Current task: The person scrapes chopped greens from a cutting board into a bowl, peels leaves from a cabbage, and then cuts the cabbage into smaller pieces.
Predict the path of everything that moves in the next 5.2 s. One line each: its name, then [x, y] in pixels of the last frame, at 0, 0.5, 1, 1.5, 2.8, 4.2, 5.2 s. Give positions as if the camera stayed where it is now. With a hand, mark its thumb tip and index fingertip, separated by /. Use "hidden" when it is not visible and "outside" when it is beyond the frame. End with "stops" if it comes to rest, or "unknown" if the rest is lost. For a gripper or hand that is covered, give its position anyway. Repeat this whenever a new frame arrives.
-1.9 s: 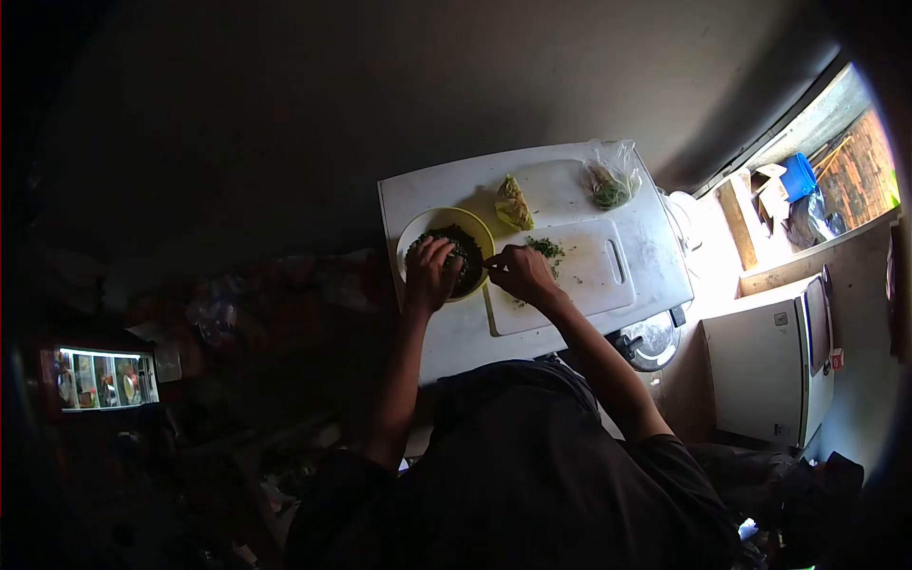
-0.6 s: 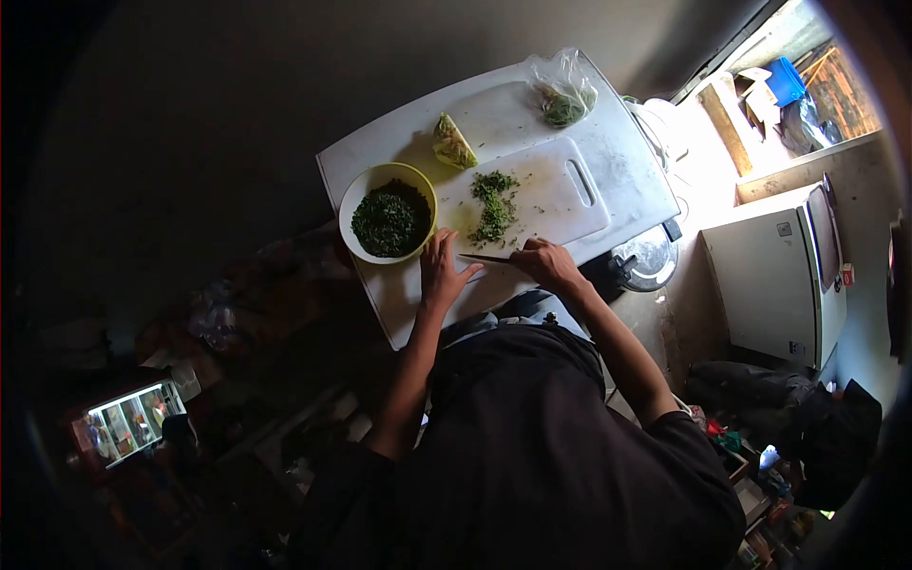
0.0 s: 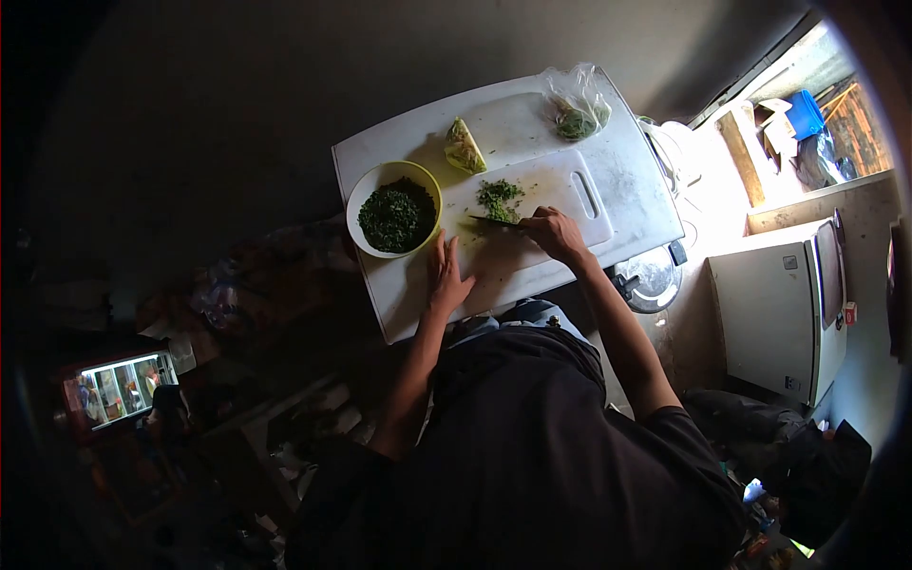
kitchen knife with dark handle: [513, 225] [547, 191] [526, 214] [520, 200] [543, 215] [516, 244] [482, 252]
pile of chopped greens: [499, 201] [498, 205] [496, 219] [499, 218] [499, 226] [513, 229] [486, 212]
left hand: [472, 272]/[453, 232] [488, 245]/[450, 209] [502, 236]/[474, 202] [505, 227]/[487, 197] [510, 229]/[489, 191] [526, 248]/[509, 200] [496, 221]/[485, 176]
right hand: [528, 227]/[519, 222] [556, 197]/[553, 191] [540, 216]/[534, 211] [532, 202]/[527, 196] [558, 221]/[550, 214] [515, 263]/[519, 266] [478, 247]/[481, 249]

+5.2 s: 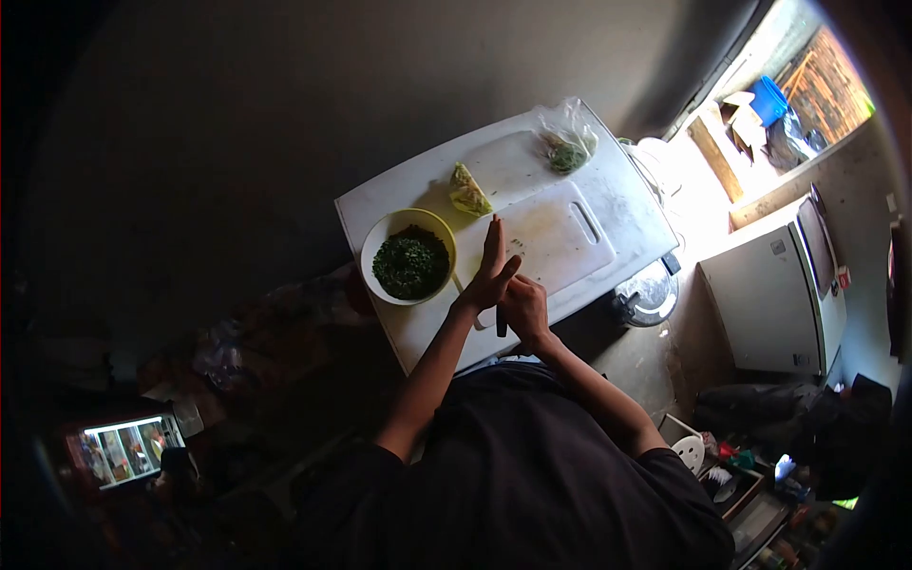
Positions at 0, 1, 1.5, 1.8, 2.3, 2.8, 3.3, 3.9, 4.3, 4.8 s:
kitchen knife with dark handle: [503, 289] [441, 268] [446, 266] [470, 268] [521, 286] [527, 275] [520, 279] [519, 264] [492, 297] [505, 271]
pile of chopped greens: [502, 251] [412, 259] [415, 264] [415, 264] hidden hidden hidden hidden hidden hidden
left hand: [517, 257]/[498, 216] [416, 275]/[407, 243] [392, 258]/[392, 245] [391, 258]/[391, 246] [455, 272]/[455, 262] [509, 288]/[503, 268] [489, 293]/[480, 279] [488, 286]/[477, 266] [491, 298]/[470, 275] [514, 271]/[494, 249]
right hand: [499, 285]/[502, 286] [442, 260]/[443, 266] [450, 275]/[450, 262] [478, 272]/[475, 269] [535, 292]/[530, 287] [543, 277]/[537, 274] [534, 285]/[528, 279] [532, 267]/[528, 266] [501, 307]/[502, 302] [508, 282]/[509, 281]

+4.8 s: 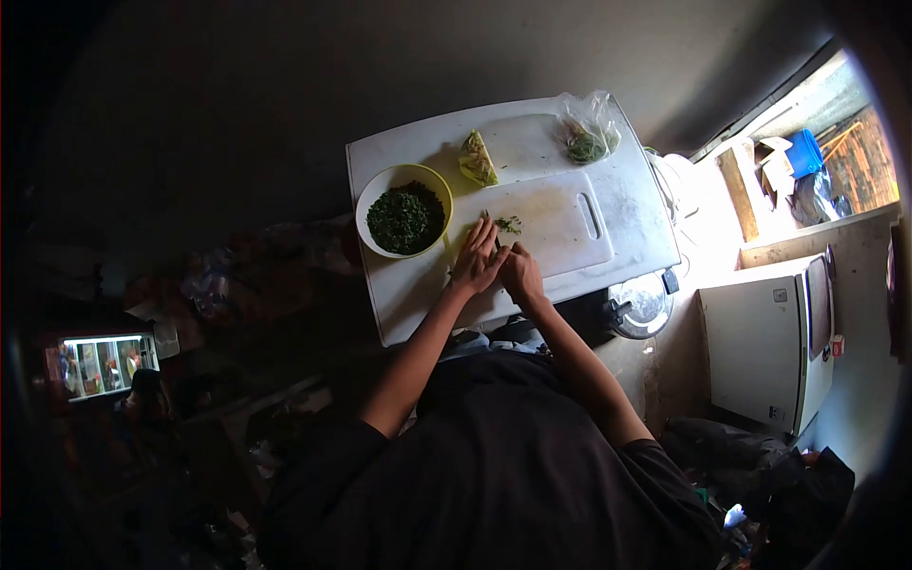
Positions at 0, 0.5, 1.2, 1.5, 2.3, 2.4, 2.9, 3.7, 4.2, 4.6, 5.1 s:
kitchen knife with dark handle: [497, 245] [553, 264] [525, 217] [559, 227] [506, 257] [503, 258] [491, 254] [439, 233] [448, 228] [448, 226] [473, 229]
left hand: [506, 247]/[492, 221] [500, 261]/[479, 231] [501, 269]/[479, 230] [514, 241]/[486, 206] [528, 236]/[502, 199] [525, 234]/[502, 199] [521, 233]/[492, 187] [411, 230]/[428, 201] [421, 233]/[426, 198] [409, 213]/[411, 197] [429, 212]/[425, 199]
right hand: [498, 257]/[499, 256] [572, 262]/[563, 258] [540, 214]/[535, 212] [561, 236]/[560, 229] [502, 258]/[503, 259] [499, 256]/[497, 258] [488, 254]/[485, 253] [441, 224]/[439, 234] [447, 225]/[449, 224] [455, 233]/[457, 221] [477, 230]/[477, 232]

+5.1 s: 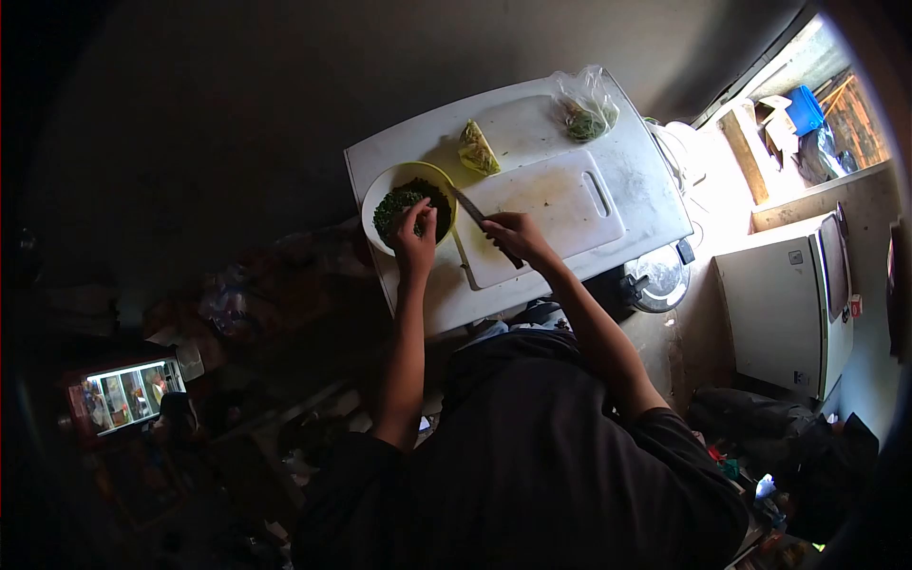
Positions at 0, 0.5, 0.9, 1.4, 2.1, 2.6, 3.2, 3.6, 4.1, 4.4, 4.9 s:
kitchen knife with dark handle: [480, 219] [558, 235] [569, 237] [562, 232] [566, 230] [581, 229] [558, 213] [529, 211] [551, 203] [561, 200] [560, 212]
left hand: [433, 208]/[428, 196] [465, 269]/[455, 261] [465, 264]/[460, 263] [491, 229]/[487, 228] [440, 275]/[436, 273] [503, 253]/[474, 223] [517, 231]/[487, 197] [506, 223]/[477, 192] [501, 222]/[478, 194] [495, 214]/[475, 193] [496, 218]/[477, 198]
right hand: [484, 221]/[484, 222] [559, 240]/[558, 240] [569, 239]/[568, 238] [563, 237]/[563, 234] [568, 234]/[568, 232] [580, 234]/[583, 222] [561, 217]/[557, 206] [540, 211]/[527, 204] [560, 206]/[550, 197] [566, 203]/[563, 190] [528, 155]/[530, 151]

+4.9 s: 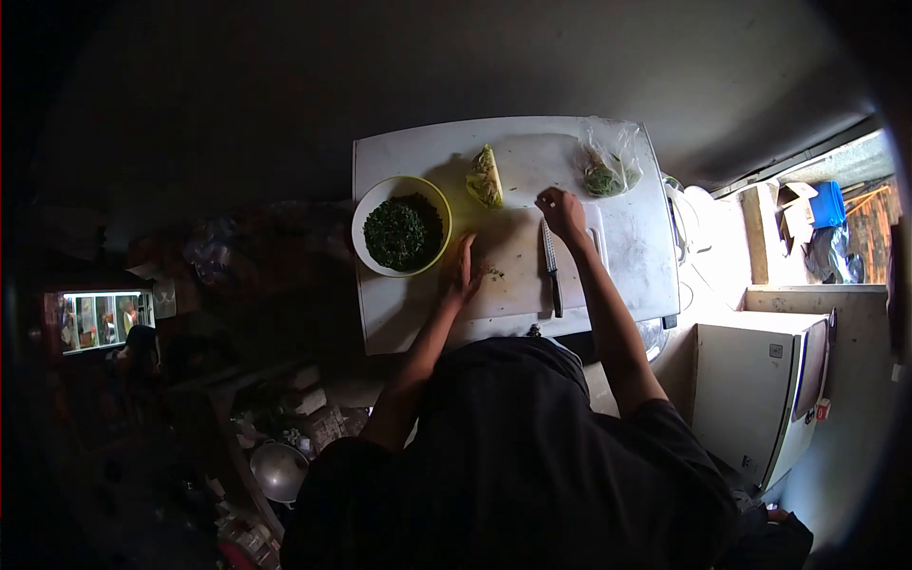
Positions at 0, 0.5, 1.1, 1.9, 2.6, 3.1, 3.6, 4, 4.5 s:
kitchen knife with dark handle: [551, 266] [551, 266] [551, 266] [551, 271] [528, 309] [517, 318] [487, 320] [433, 299] [422, 285]
left hand: [486, 256]/[472, 230] [487, 255]/[475, 228] [488, 256]/[472, 230] [490, 271]/[479, 243] [499, 294]/[493, 262] [507, 303]/[496, 263] [508, 319]/[495, 262] [458, 282]/[430, 222] [396, 243]/[404, 225]
right hand: [536, 199]/[540, 194] [529, 187]/[529, 184] [526, 200]/[530, 200] [554, 263]/[561, 255] [538, 314]/[538, 301] [520, 323]/[522, 313] [485, 323]/[486, 307] [449, 296]/[448, 283] [438, 278]/[440, 260]

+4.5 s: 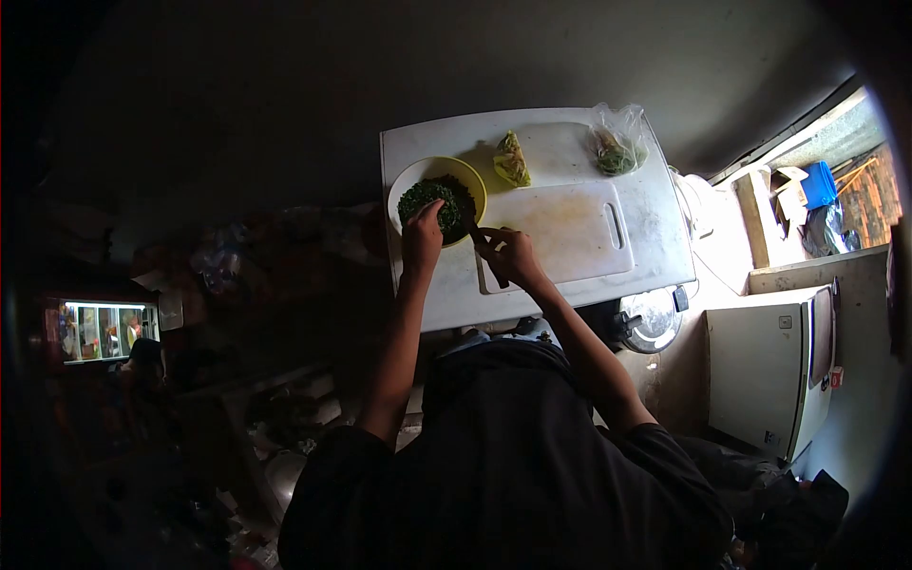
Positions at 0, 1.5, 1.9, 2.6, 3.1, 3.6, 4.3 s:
kitchen knife with dark handle: [476, 235] [531, 236] [605, 213] [604, 215] [625, 196] stops
pale green cabbage wedge: [510, 161] [510, 161] [510, 161] [511, 158] [560, 201] [574, 245] [571, 240]
left hand: [436, 213]/[443, 196] [479, 207]/[474, 198] [540, 200]/[534, 186] [529, 164]/[493, 152] [537, 192]/[557, 192] [576, 247]/[567, 227] [552, 227]/[564, 226]
right hand: [480, 244]/[480, 227] [536, 241]/[530, 238] [607, 223]/[607, 219] [604, 226]/[607, 220] [601, 212]/[604, 186] [602, 225]/[596, 213] [601, 217]/[604, 215]

